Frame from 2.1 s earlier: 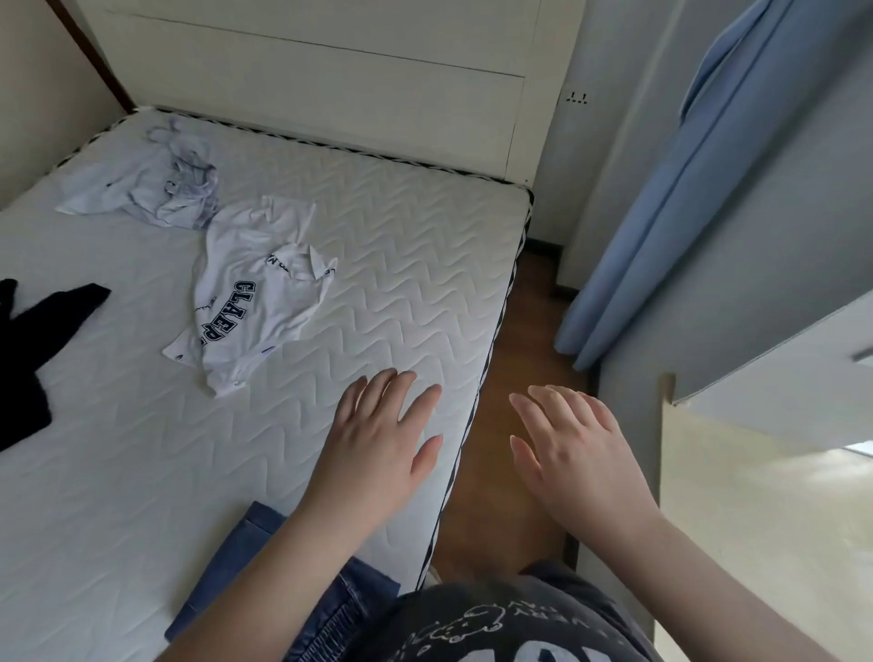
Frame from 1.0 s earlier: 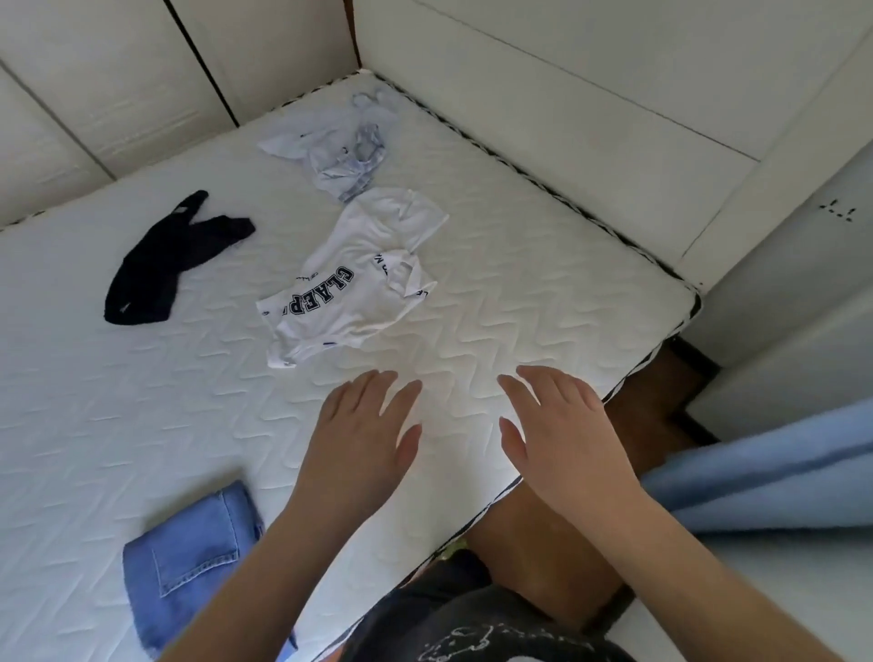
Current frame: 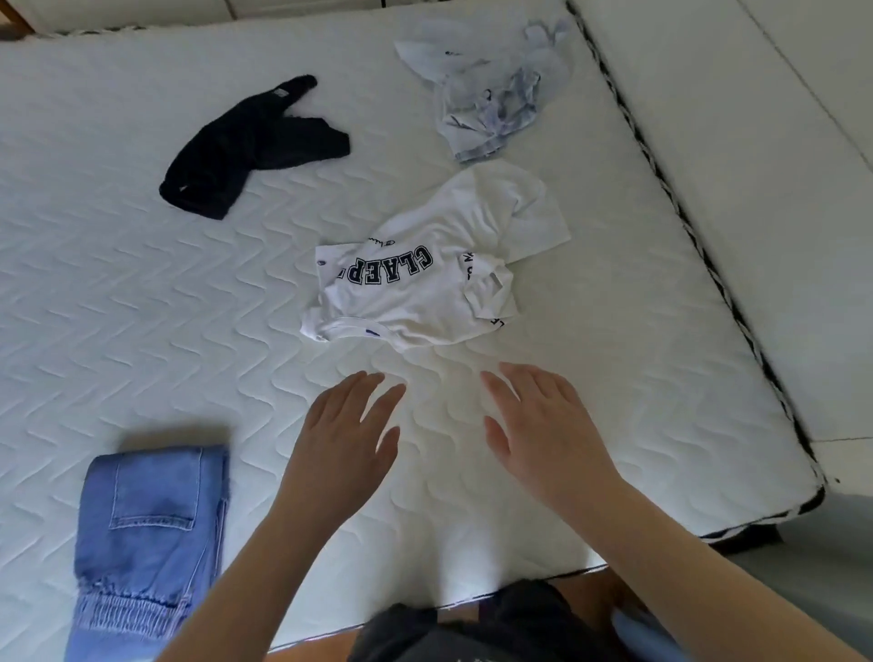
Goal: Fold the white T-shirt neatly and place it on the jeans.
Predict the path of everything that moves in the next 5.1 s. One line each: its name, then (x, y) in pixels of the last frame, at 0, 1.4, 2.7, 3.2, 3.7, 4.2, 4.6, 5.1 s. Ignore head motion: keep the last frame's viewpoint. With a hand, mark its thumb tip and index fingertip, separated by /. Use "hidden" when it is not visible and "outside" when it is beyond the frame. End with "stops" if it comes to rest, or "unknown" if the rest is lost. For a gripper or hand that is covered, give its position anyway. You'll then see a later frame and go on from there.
white T-shirt with black lettering: (434, 259) (434, 261) (446, 346) (469, 434) (473, 514) (426, 529) (443, 483) (427, 418)
left hand: (390, 424)/(393, 388) (339, 352)/(322, 326) (387, 479)/(386, 474) (378, 449)/(401, 452) (162, 531)/(202, 535) (285, 462)/(271, 466) (327, 366)/(343, 365) (301, 241)/(305, 244)
right hand: (497, 426)/(498, 383) (397, 362)/(399, 328) (490, 431)/(496, 410) (604, 371)/(594, 381) (698, 409)/(656, 384) (562, 387)/(594, 406) (549, 333)/(592, 339) (496, 239)/(485, 235)

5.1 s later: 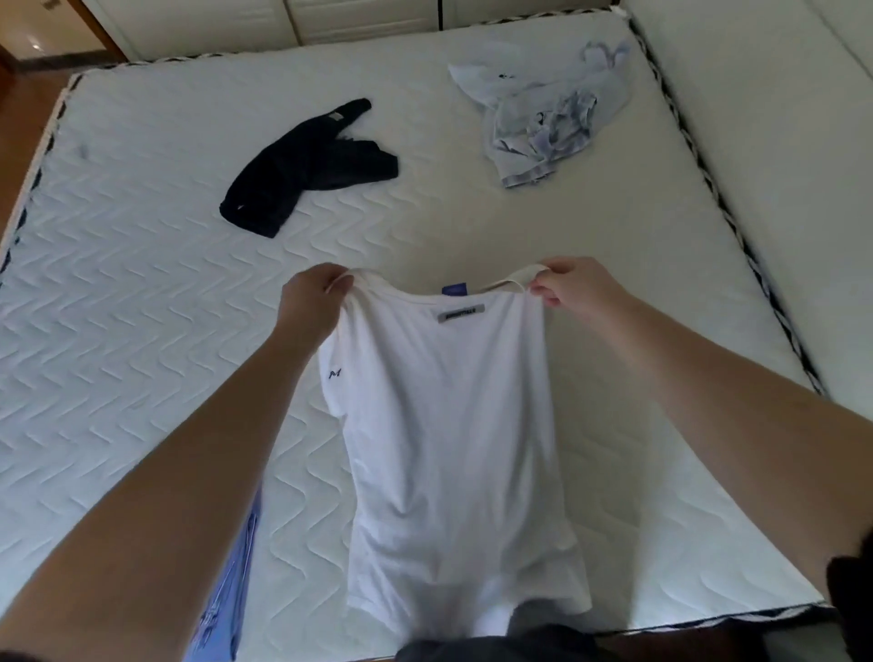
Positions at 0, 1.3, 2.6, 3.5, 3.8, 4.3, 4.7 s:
white T-shirt with black lettering: (457, 457) (458, 430) (452, 434) (445, 453) (441, 454) (430, 465) (430, 469)
left hand: (345, 278)/(349, 280) (421, 635)/(437, 583) (430, 551)/(443, 523) (318, 554)/(329, 536) (354, 550)/(335, 535) (256, 577)/(262, 560) (282, 575)/(274, 551)
right hand: (541, 283)/(530, 277) (565, 581)/(565, 535) (529, 562)/(551, 542) (587, 574)/(583, 570) (580, 580)/(596, 572) (637, 585)/(634, 578) (660, 572)/(644, 551)

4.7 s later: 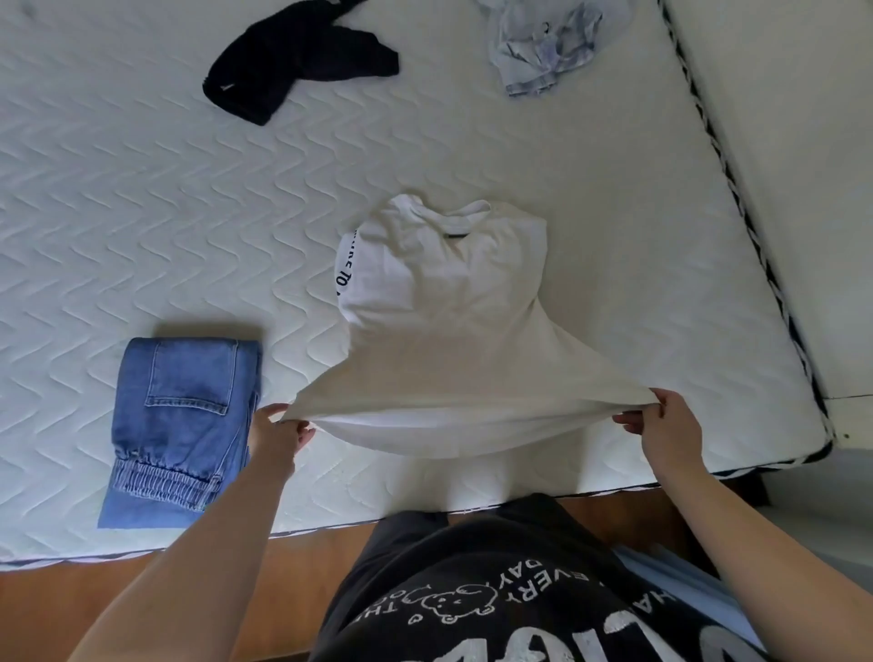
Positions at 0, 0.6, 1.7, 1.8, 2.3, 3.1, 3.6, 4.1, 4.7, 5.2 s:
white T-shirt with black lettering: (447, 328) (457, 341) outside outside (489, 87) (489, 263) (488, 321) (489, 341) (491, 349) (491, 349)
left hand: (297, 430)/(288, 409) (306, 442)/(309, 424) outside outside (308, 95)/(304, 86) (359, 390)/(356, 393) (360, 472)/(354, 479) (362, 509)/(352, 516) (375, 445)/(373, 446) (420, 320)/(418, 313)
right hand: (655, 405)/(640, 391) (658, 436)/(651, 423) outside outside (728, 81)/(709, 76) (653, 377)/(652, 370) (651, 451)/(656, 449) (652, 488)/(657, 486) (595, 392)/(597, 385) (517, 308)/(524, 286)

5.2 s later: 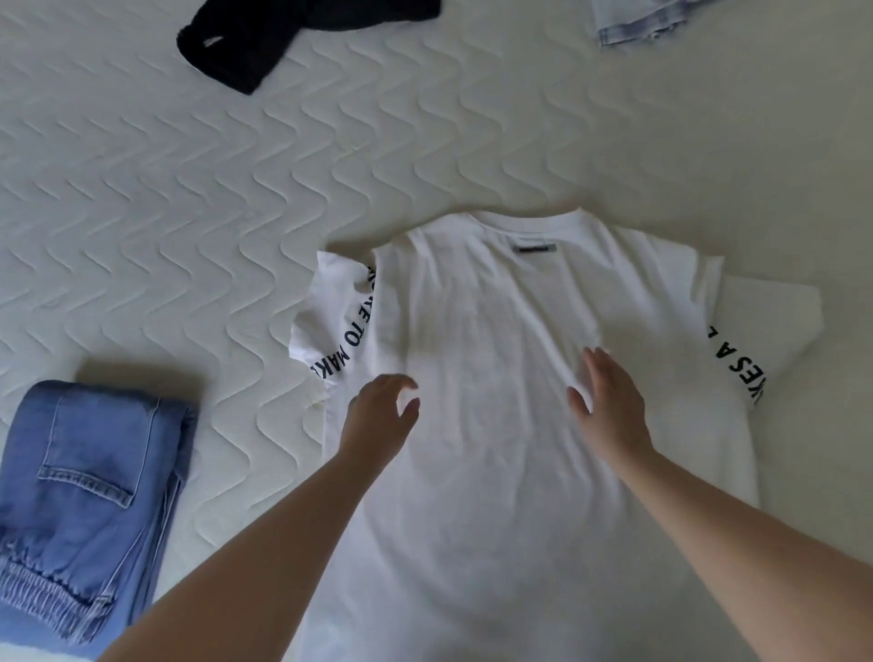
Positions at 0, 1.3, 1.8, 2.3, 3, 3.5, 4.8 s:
white T-shirt with black lettering: (525, 444) (511, 404) (519, 408) (525, 412) (527, 417) (527, 443) (527, 443)
left hand: (412, 401)/(412, 387) (278, 323)/(261, 330) (278, 328)/(277, 337) (285, 360)/(261, 340) (323, 310)/(309, 275) (359, 316)/(339, 284) (700, 334)/(712, 293)
right hand: (575, 390)/(591, 354) (412, 275)/(418, 241) (415, 277)/(416, 241) (414, 279)/(416, 243) (415, 278)/(416, 242) (415, 278)/(416, 244) (777, 322)/(835, 305)

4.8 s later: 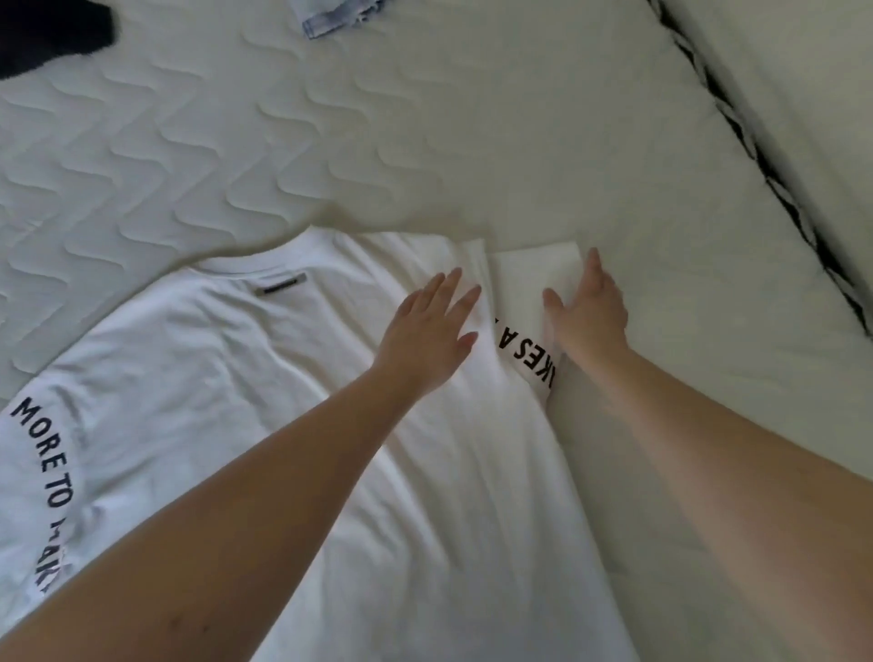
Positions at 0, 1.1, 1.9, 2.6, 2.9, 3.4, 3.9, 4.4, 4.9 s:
white T-shirt with black lettering: (355, 525) (357, 496) (362, 518) (365, 525) (361, 519) (367, 514) (358, 505) (335, 517) (341, 513)
left hand: (473, 329)/(473, 280) (485, 238)/(486, 226) (520, 267)/(519, 253) (518, 271)/(515, 263) (521, 272)/(517, 260) (520, 272)/(512, 263) (525, 270)/(518, 249) (354, 251)/(341, 237) (345, 224)/(325, 226)
right hand: (551, 289)/(598, 254) (627, 329)/(656, 301) (590, 371)/(591, 396) (592, 432)/(625, 461) (590, 398)/(603, 438) (603, 346)/(609, 338) (557, 342)/(576, 305) stops

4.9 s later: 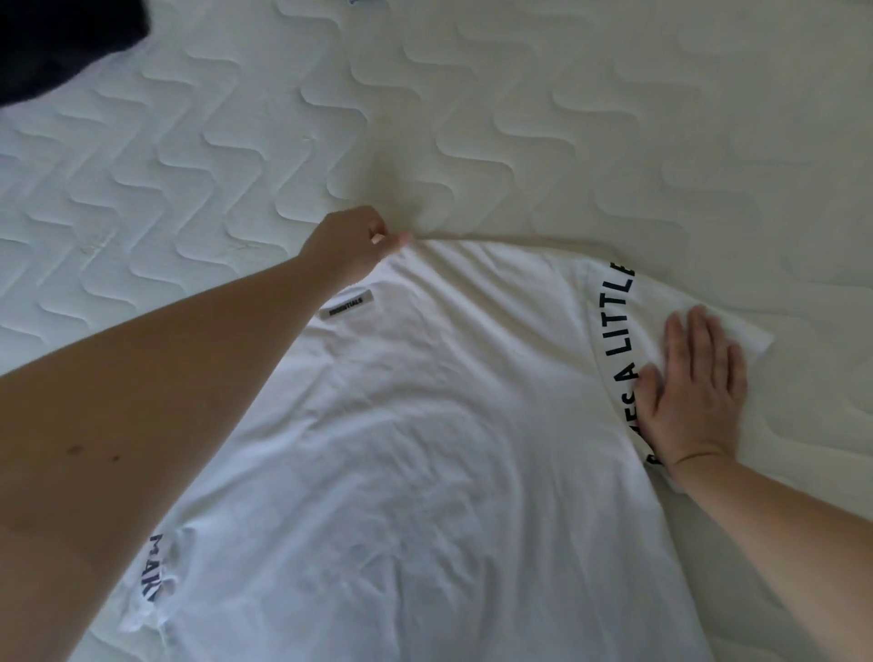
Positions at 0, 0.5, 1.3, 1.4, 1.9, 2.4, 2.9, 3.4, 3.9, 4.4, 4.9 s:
white T-shirt with black lettering: (409, 532) (411, 531) (414, 508) (414, 508) (422, 516) (425, 547) (414, 588) (389, 580) (379, 567) (381, 599) (366, 582)
left hand: (403, 235)/(381, 235) (436, 239)/(432, 224) (584, 270)/(564, 253) (592, 276)/(580, 256) (597, 250)/(604, 253) (599, 261)/(603, 261) (520, 252)/(529, 253) (429, 286)/(435, 291) (394, 337)/(376, 340) (366, 380)/(363, 359) (539, 554)/(539, 576)
right hand: (655, 366)/(685, 320) (654, 367)/(683, 318) (654, 367)/(680, 320) (653, 367)/(680, 321) (650, 370)/(674, 322) (689, 350)/(728, 331) (606, 347)/(612, 329) (447, 380)/(428, 362) (426, 461)/(474, 381) (444, 565)/(439, 516) (584, 651)/(613, 575)

